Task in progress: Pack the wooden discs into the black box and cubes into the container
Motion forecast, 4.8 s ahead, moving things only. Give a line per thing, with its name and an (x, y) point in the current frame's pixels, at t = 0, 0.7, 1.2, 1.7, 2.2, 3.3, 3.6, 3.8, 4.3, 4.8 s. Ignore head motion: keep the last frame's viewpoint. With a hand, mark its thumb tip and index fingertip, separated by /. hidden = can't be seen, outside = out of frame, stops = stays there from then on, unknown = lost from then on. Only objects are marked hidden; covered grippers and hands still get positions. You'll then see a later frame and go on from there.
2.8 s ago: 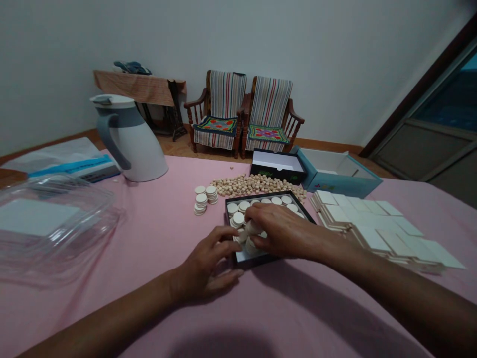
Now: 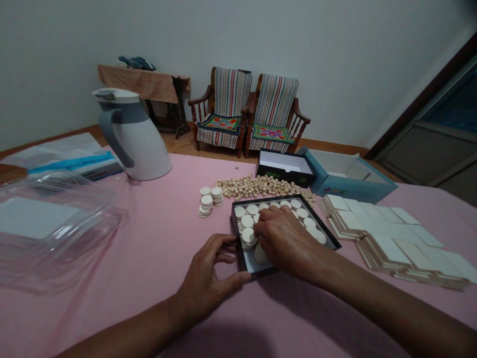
left hand: (247, 276)/(238, 242) (233, 246)/(229, 231) (207, 211)/(210, 195) (209, 213)/(214, 201) (211, 211)/(215, 203) (209, 213)/(214, 205) (206, 215)/(213, 208) (206, 216)/(211, 211) (204, 217)/(206, 212) (207, 221)/(211, 209)
right hand: (262, 236)/(262, 243) (304, 229)/(291, 233) (336, 235)/(324, 235) (336, 235)/(325, 236) (332, 235)/(321, 236) (329, 235)/(320, 237) stops

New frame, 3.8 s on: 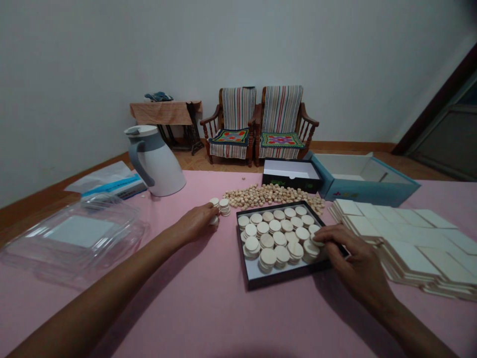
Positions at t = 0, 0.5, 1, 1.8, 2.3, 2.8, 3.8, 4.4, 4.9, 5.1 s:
stack of wooden discs: (214, 217) (212, 221) (214, 221) (213, 225) (212, 220) (214, 223) (214, 223) (213, 223) (217, 224) (241, 239)
left hand: (213, 226)/(218, 221) (212, 227)/(214, 222) (214, 231)/(218, 220) (215, 233)/(218, 226) (214, 228)/(216, 222) (213, 231)/(219, 221) (212, 229)/(214, 225) (213, 229)/(215, 224) (221, 233)/(224, 225) (244, 251)/(247, 240)
right hand: (328, 242)/(318, 244) (328, 243)/(317, 244) (326, 243)/(317, 245) (326, 243)/(316, 245) (325, 243)/(315, 245) (326, 244)/(315, 245) (327, 235)/(328, 235) (335, 242)/(333, 249) (343, 240)/(338, 239) (340, 242)/(336, 240)

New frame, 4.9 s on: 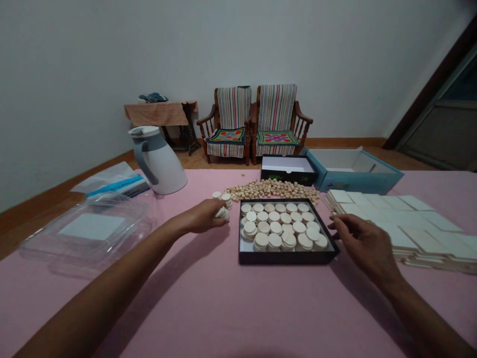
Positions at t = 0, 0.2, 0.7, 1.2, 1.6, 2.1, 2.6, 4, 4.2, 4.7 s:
stack of wooden discs: (222, 214) (245, 225) (248, 237) (249, 238) (250, 239) (250, 237) (251, 240) (252, 243) stops
left hand: (226, 222)/(228, 216) (249, 234)/(250, 226) (247, 248)/(250, 240) (244, 246)/(248, 240) (244, 246)/(246, 241) (245, 247)/(247, 240) (245, 245)/(247, 239) (246, 238)/(251, 238) stops
right hand: (334, 222)/(330, 222) (332, 224)/(329, 223) (333, 224)/(328, 224) (332, 225)/(328, 225) (321, 225)/(312, 218) (278, 237)/(272, 227) (297, 228)/(292, 224) (294, 228)/(287, 229) (278, 241)/(269, 240) (262, 250)/(262, 258)

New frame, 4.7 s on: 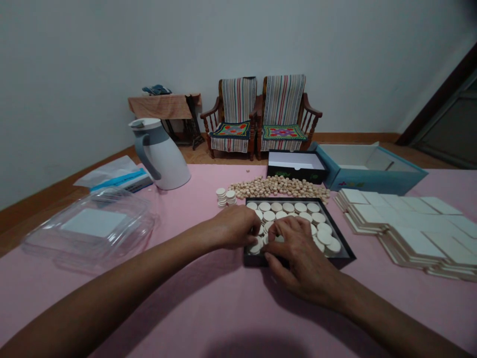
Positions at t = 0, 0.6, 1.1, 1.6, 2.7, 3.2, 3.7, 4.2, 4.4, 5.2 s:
stack of wooden discs: (221, 196) (221, 196) (221, 196) (221, 196) (221, 196) (220, 194) (221, 196) (229, 188) (256, 200) (267, 204)
left hand: (253, 240)/(256, 240) (246, 228)/(255, 231) (243, 221)/(244, 222) (243, 238)/(242, 248) (234, 229)/(236, 218) (219, 202)/(226, 190) (223, 203)/(225, 198) (233, 193)/(234, 187) (257, 208)/(259, 201) (267, 212)/(269, 206)
right hand: (270, 255)/(270, 263) (266, 243)/(264, 245) (270, 248)/(267, 257) (265, 247)/(268, 261) (284, 224)/(276, 222) (334, 215)/(325, 212) (343, 212)/(332, 208) (343, 213)/(332, 208) stops

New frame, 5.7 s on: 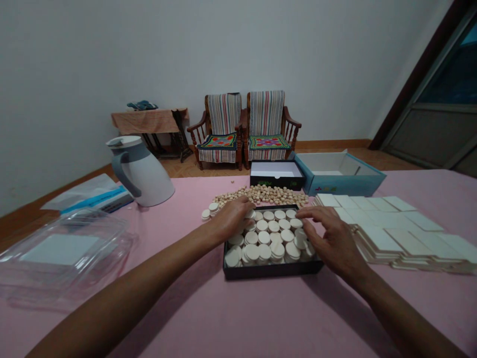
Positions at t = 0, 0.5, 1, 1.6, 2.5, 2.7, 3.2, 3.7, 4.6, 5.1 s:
stack of wooden discs: (250, 214) (261, 214) (274, 214) hidden hidden hidden hidden hidden hidden hidden
left hand: (251, 222)/(255, 213) (261, 221)/(263, 214) (274, 222)/(278, 210) (219, 239)/(224, 238) (210, 231)/(214, 233) (210, 230)/(215, 233) (212, 230)/(215, 233) (212, 230)/(216, 235) (207, 230)/(210, 232) (192, 224)/(191, 222)
right hand: (306, 221)/(298, 219) (306, 222)/(297, 221) (306, 222)/(298, 221) (276, 221)/(274, 214) (276, 214)/(275, 213) (286, 210)/(283, 209) (277, 227)/(268, 229) (265, 225)/(258, 230) (245, 223)/(239, 226) (210, 216)/(209, 205)

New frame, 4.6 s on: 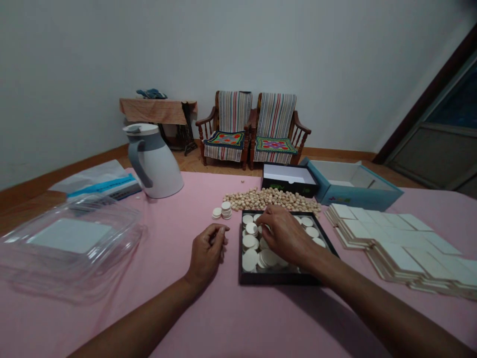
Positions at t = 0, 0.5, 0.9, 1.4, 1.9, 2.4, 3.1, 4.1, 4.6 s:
stack of wooden discs: (227, 209) (223, 210) (252, 208) (298, 204) (312, 216) (317, 223) (301, 225) (286, 221) (291, 232)
left hand: (225, 229)/(226, 232) (209, 222)/(206, 219) (210, 222)/(209, 221) (215, 223)/(214, 221) (218, 223)/(216, 222) stops
right hand: (265, 226)/(257, 228) (224, 214)/(222, 203) unknown

